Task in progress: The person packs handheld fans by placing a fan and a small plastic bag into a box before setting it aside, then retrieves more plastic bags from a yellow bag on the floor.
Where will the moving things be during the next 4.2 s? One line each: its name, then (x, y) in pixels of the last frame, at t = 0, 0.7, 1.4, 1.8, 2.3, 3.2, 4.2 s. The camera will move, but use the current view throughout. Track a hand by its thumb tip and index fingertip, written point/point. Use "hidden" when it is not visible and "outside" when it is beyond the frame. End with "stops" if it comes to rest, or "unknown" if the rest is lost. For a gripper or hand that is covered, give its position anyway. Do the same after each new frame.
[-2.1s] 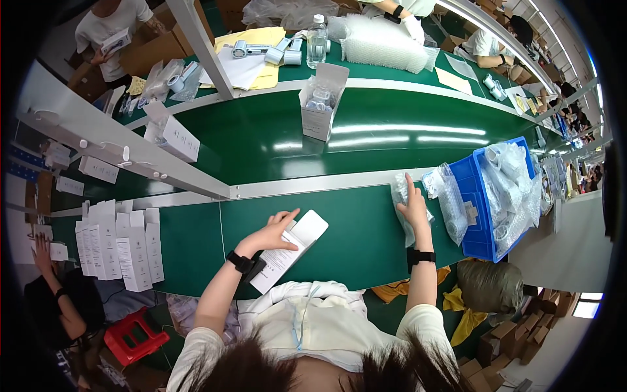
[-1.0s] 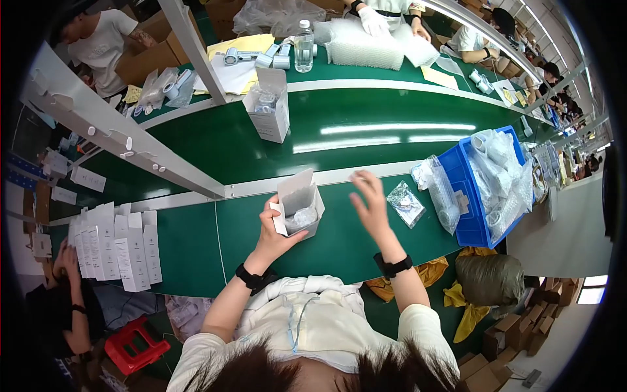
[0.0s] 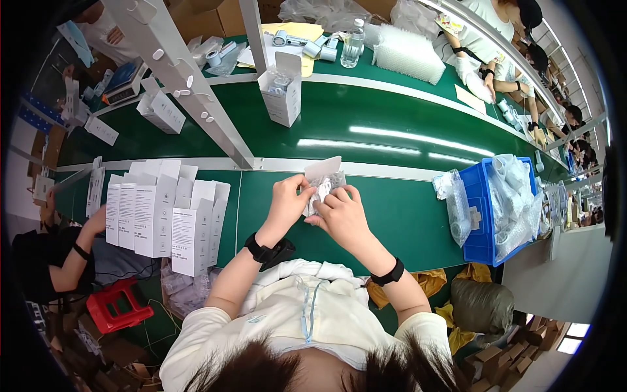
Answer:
white carton box: (323, 191) (322, 194) (317, 193) (401, 112) (259, 103) stops
white carton box: (190, 235) (190, 235) (190, 235) (298, 203) (313, 208) (357, 192) (322, 194)
bubble-wrapped handheld fan: (458, 209) (458, 209) (458, 209) (458, 209) (458, 214) (427, 210) (323, 200)
small plastic accessory bag: (323, 193) (320, 199) (318, 200) (387, 115) (356, 111) stops
left hand: (313, 189)/(305, 189) (314, 189)/(306, 189) (204, 231)/(188, 201) (295, 225)/(291, 196) (309, 210)/(303, 182) (344, 215)/(346, 188) (320, 221)/(302, 196)
right hand: (317, 212)/(320, 205) (325, 206)/(329, 203) (312, 227)/(334, 178) (369, 131)/(402, 111) (451, 217)/(462, 201) (431, 200)/(448, 203) (431, 184)/(442, 178)

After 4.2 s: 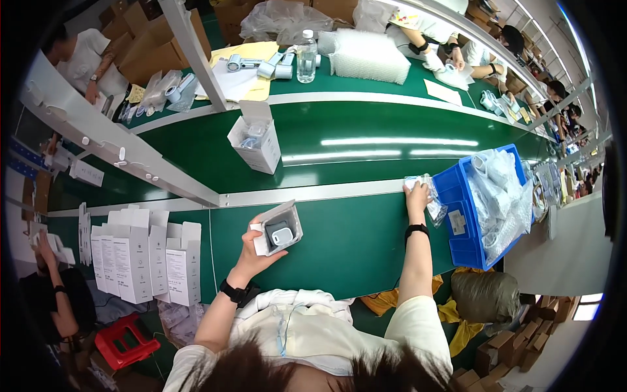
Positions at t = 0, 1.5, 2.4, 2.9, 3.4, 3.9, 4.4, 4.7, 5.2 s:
white carton box: (277, 230) (266, 228) (184, 160) stops
white carton box: (183, 269) (183, 269) (265, 257) (281, 235) (305, 233) (305, 227) (296, 237) stops
bubble-wrapped handheld fan: hidden hidden hidden (505, 228) (511, 216) (429, 216) (324, 217) (309, 243) (304, 240)
small plastic accessory bag: (418, 187) (265, 228) (295, 132) stops
left hand: (287, 252)/(261, 233) (193, 266)/(178, 240) (263, 263)/(256, 225) (274, 259)/(261, 216) (304, 253)/(299, 216) (307, 245)/(302, 210) (303, 246)/(278, 219) (299, 259)/(277, 235) (304, 258)/(284, 236)
right hand: (407, 189)/(419, 181) (280, 262)/(274, 239) (357, 158)/(375, 129) (495, 229)/(509, 232) (502, 232)/(526, 228) (445, 221)/(441, 205) (352, 212)/(348, 191) (313, 235)/(308, 235) (325, 233)/(327, 214)

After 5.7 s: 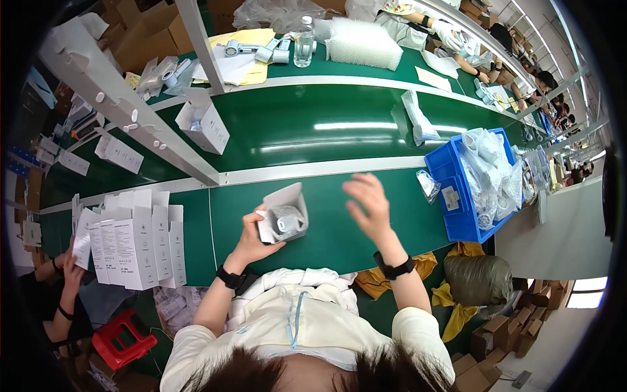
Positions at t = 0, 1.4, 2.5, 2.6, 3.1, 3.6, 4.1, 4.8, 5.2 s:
white carton box: (284, 216) (254, 146) (252, 125) (252, 125) (252, 125) hidden hidden hidden hidden
small plastic accessory bag: (427, 185) (251, 161) hidden hidden hidden hidden hidden hidden hidden
bubble-wrapped handheld fan: (418, 118) (418, 118) (408, 157) (424, 180) (442, 211) stops
bubble-wrapped handheld fan: hidden hidden (466, 121) (466, 121) (466, 121) (438, 117) (412, 182) stops
yellow woven sack: (387, 276) (387, 276) (387, 276) (387, 276) (387, 276) (387, 276) (387, 276) (397, 253) (400, 254)
left hand: (282, 243)/(261, 218) (236, 150)/(231, 152) (401, 188)/(407, 179) (414, 207)/(423, 198) (410, 126)/(426, 115) (417, 127)/(428, 126) (404, 221)/(423, 207) (388, 264)/(388, 257) (391, 275)/(400, 264)
right hand: (351, 201)/(347, 190) (300, 207)/(293, 187) (461, 216)/(471, 216) (464, 212)/(473, 212) (380, 223)/(392, 213) (382, 224)/(392, 216) (412, 281)/(415, 275) (388, 271)/(388, 271) (394, 279)/(397, 283)

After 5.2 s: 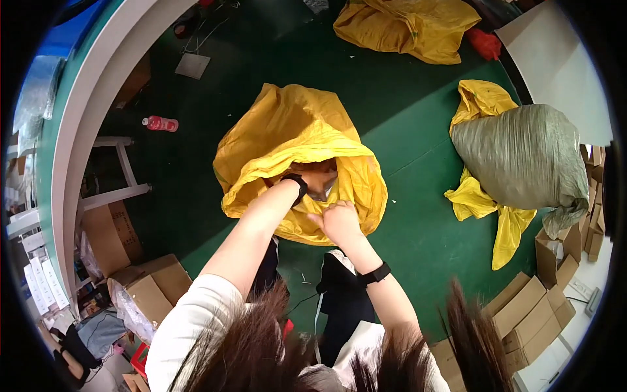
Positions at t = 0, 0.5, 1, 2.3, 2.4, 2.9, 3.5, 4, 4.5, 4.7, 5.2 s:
yellow woven sack: (299, 162) (301, 169) (302, 170) (324, 151) (327, 153) (305, 167) (305, 167) (304, 164) (302, 163) (299, 166) (296, 162)
bunch of small plastic bags: hidden hidden (321, 189) (247, 239) (230, 255) (39, 185) (33, 185) stops
left hand: (327, 205)/(344, 177) (334, 206)/(334, 178) (332, 191)/(335, 177) (181, 241)/(203, 212) (153, 266)/(173, 225) (20, 187)/(25, 174) (26, 233)/(21, 224) (348, 176)/(353, 160) (304, 165)/(304, 158) (309, 161)/(310, 154) (321, 155)/(321, 148)
right hand: (314, 218)/(331, 222) (316, 237)/(317, 236) (322, 235)/(325, 234) (331, 247)/(334, 233) (338, 247)/(340, 233) (358, 270)/(360, 260) (357, 230)/(385, 219) (382, 190)/(383, 187) (382, 206)/(383, 205) (366, 222)/(370, 221) (338, 228)/(349, 223)

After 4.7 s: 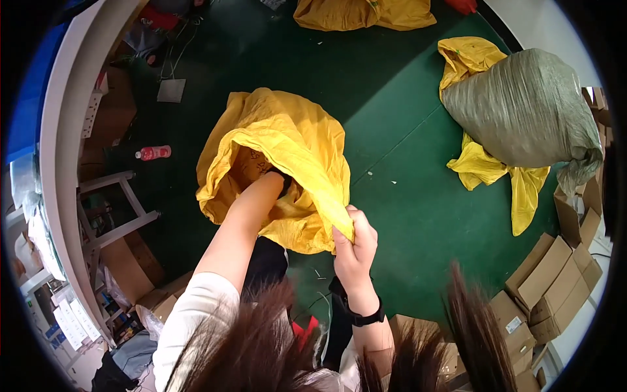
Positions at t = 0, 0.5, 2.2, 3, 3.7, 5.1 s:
bunch of small plastic bags: hidden hidden (286, 160) (198, 270) hidden (26, 219)
left hand: (293, 159)/(293, 151) (305, 150)/(305, 143) (281, 140)/(282, 132) (184, 276)/(205, 262) unknown
right hand: (332, 222)/(336, 220) (298, 234)/(309, 227) (366, 190)/(356, 183) (388, 272)/(398, 244) (106, 351)/(93, 331) (22, 172)/(21, 143)

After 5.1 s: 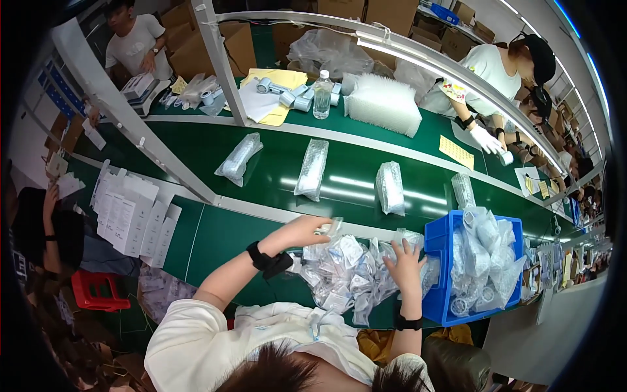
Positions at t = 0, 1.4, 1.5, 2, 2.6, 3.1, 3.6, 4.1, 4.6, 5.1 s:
white carton box: hidden hidden hidden hidden hidden (136, 230) (133, 229) (239, 250) (259, 222) (262, 219)
bunch of bubble-wrapped fans: (312, 169) (302, 198) (331, 218) (407, 274) (394, 272) stops
bubble-wrapped handheld fan: (463, 191) (463, 191) (463, 191) (463, 191) (420, 183) (379, 205) (324, 257) (314, 261) (341, 246) (321, 243)
left hand: (328, 242)/(331, 223) (286, 194)/(297, 182) (315, 212)/(326, 195) (403, 277)/(405, 247) (303, 282)/(303, 264) (204, 266)/(189, 251) (145, 241)/(129, 216) (233, 273)/(224, 222) (255, 249)/(250, 219) (260, 245)/(247, 221)
right hand: (386, 258)/(397, 240) (318, 188)/(323, 180) (351, 209)/(355, 197) (418, 273)/(432, 260) (411, 193)/(425, 176) (391, 211)/(391, 196) (329, 271)/(343, 246) (242, 269)/(273, 233) (340, 256)/(354, 238) (339, 236)/(366, 222)

